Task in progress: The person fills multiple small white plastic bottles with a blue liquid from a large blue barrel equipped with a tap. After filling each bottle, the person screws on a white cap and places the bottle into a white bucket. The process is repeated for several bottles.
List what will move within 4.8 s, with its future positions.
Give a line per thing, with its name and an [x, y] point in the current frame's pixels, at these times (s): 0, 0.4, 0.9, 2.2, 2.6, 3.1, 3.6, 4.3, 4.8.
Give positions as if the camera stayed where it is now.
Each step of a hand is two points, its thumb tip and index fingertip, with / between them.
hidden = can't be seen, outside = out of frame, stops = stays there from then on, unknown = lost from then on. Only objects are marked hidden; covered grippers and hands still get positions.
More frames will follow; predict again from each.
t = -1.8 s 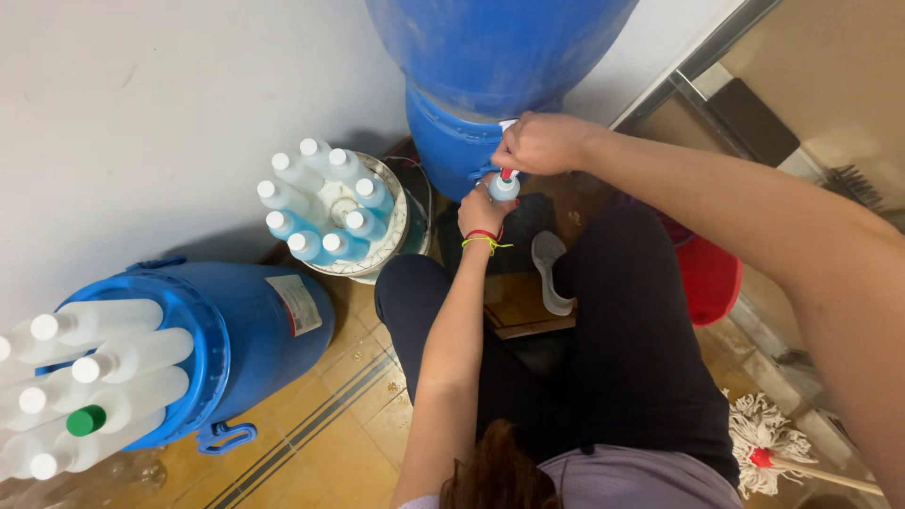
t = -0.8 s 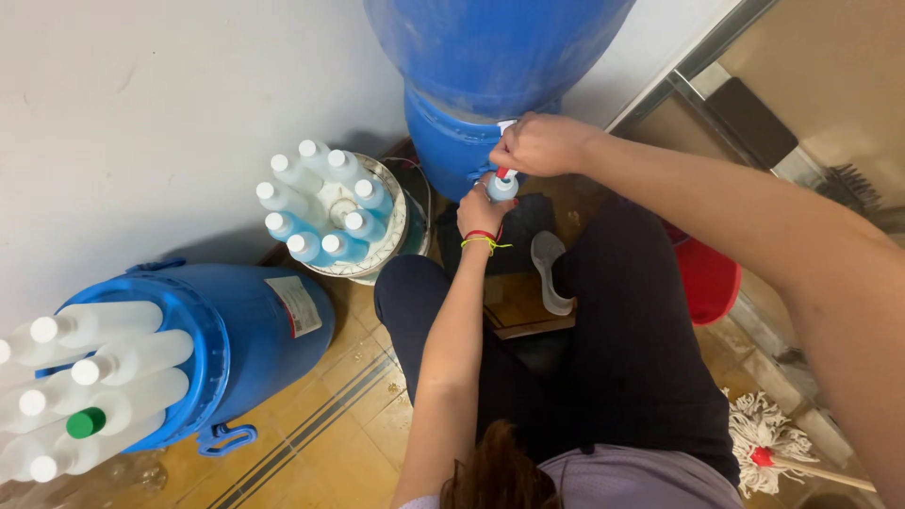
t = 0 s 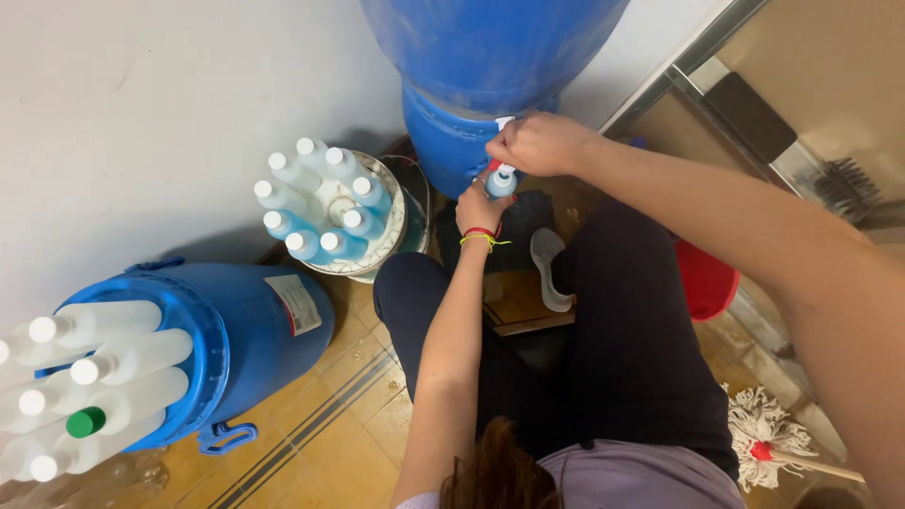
small white plastic bottle: [499, 187] [499, 185] [500, 186] [538, 229] [540, 230] [539, 232] [542, 232] [547, 238] [460, 190]
red tap handle: [493, 164] [490, 147] [493, 148] [504, 144] stops
white screw cap: hidden hidden hidden [491, 218] [516, 221] [518, 223] [523, 224] [518, 231] [392, 185]
left hand: [516, 195]/[493, 182] [516, 194]/[492, 173] [513, 195]/[493, 172] [505, 226]/[494, 210] [534, 230]/[504, 224] [525, 230]/[519, 218] [539, 239]/[514, 190] [534, 241]/[514, 229] [414, 195]/[391, 175]
right hand: [506, 153]/[510, 142] [497, 152]/[508, 140] [502, 152]/[503, 131] [512, 245]/[518, 203] [511, 247]/[516, 206] [513, 244]/[517, 204] [513, 251]/[516, 205] [518, 261]/[516, 215] [519, 243]/[513, 202]

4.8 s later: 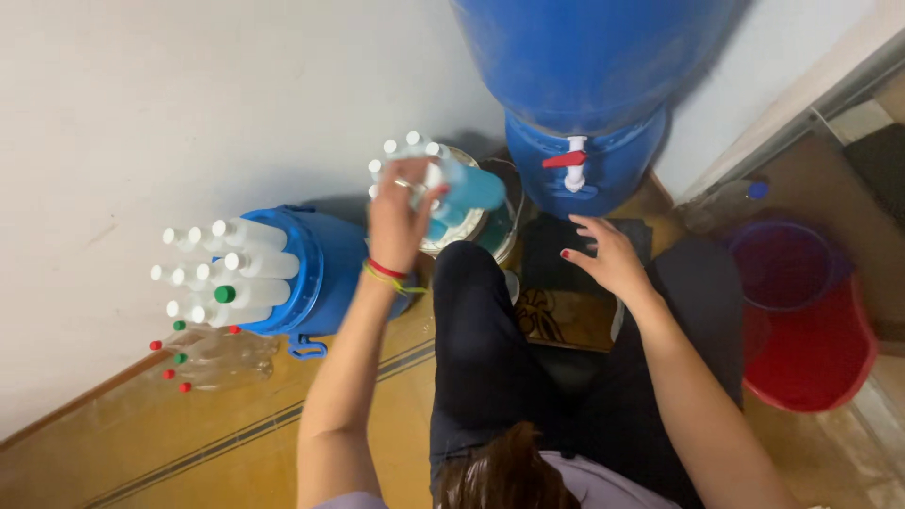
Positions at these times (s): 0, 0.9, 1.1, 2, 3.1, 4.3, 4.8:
small white plastic bottle: [468, 185] [419, 185] [421, 187] stops
small white plastic bottle: [443, 154] [443, 154] [443, 154] [443, 154] [520, 188] [583, 264] [591, 276]
white screw cap: [433, 148] [433, 148] [433, 148] [433, 148] [501, 193] [607, 245] [598, 257]
left hand: [450, 186]/[436, 167] [414, 183]/[411, 167] [415, 185]/[414, 172] [420, 182]/[418, 164] [515, 206]/[496, 177] [591, 284]/[578, 243] [605, 304]/[600, 253]
right hand: [563, 256]/[569, 217] [565, 253]/[557, 234] [565, 253]/[556, 235] [564, 252]/[556, 236] [537, 239]/[543, 201] [593, 239]/[589, 220] [621, 186]/[593, 204]

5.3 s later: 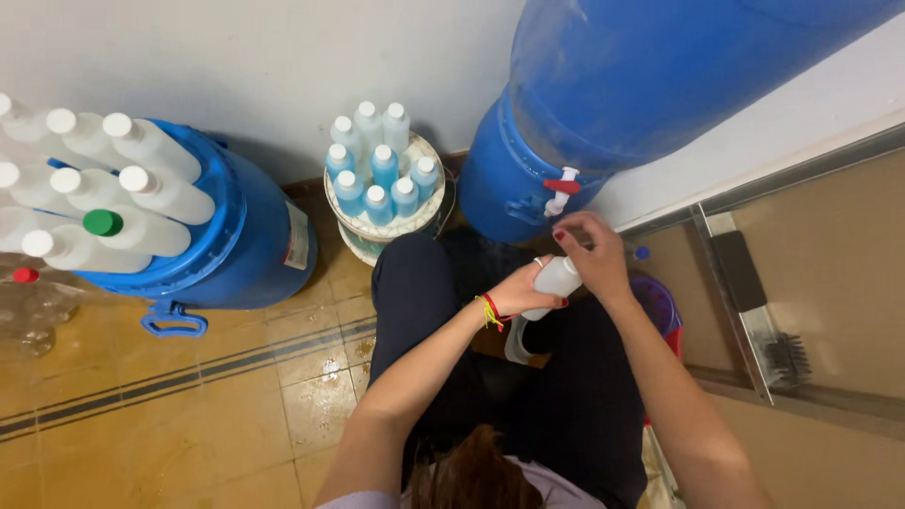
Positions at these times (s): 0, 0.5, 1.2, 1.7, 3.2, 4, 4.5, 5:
small white plastic bottle: [557, 279] [546, 248] [539, 228] [541, 226] [537, 222] stops
left hand: [564, 305]/[566, 270] [554, 272]/[544, 237] [536, 250]/[527, 221] [543, 246]/[533, 218] [541, 242]/[530, 216] [539, 243]/[528, 217] stops
right hand: [553, 232]/[553, 226] [604, 194]/[588, 186] [572, 194]/[564, 181] [574, 188]/[564, 183] [579, 190]/[564, 194] [577, 191]/[564, 195] [577, 189]/[565, 183] [569, 187]/[566, 182]

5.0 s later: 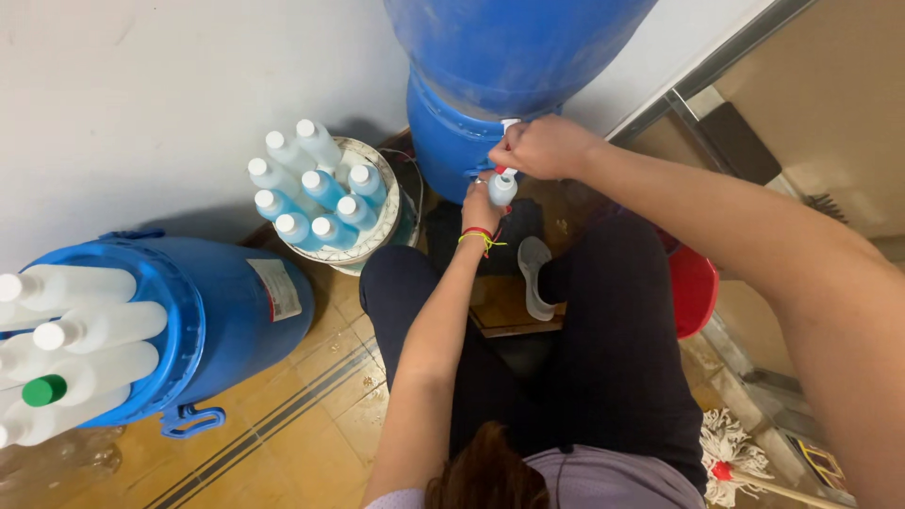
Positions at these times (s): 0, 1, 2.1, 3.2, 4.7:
small white plastic bottle: [501, 189] [502, 190] [501, 187] [503, 185] [497, 228]
left hand: [507, 209]/[490, 185] [510, 207]/[491, 178] [510, 205]/[489, 174] [511, 203]/[492, 170] [508, 248]/[498, 209]
right hand: [514, 149]/[509, 144] [513, 150]/[508, 146] [509, 154]/[509, 145] [499, 160]/[511, 147] [564, 249]/[540, 223]

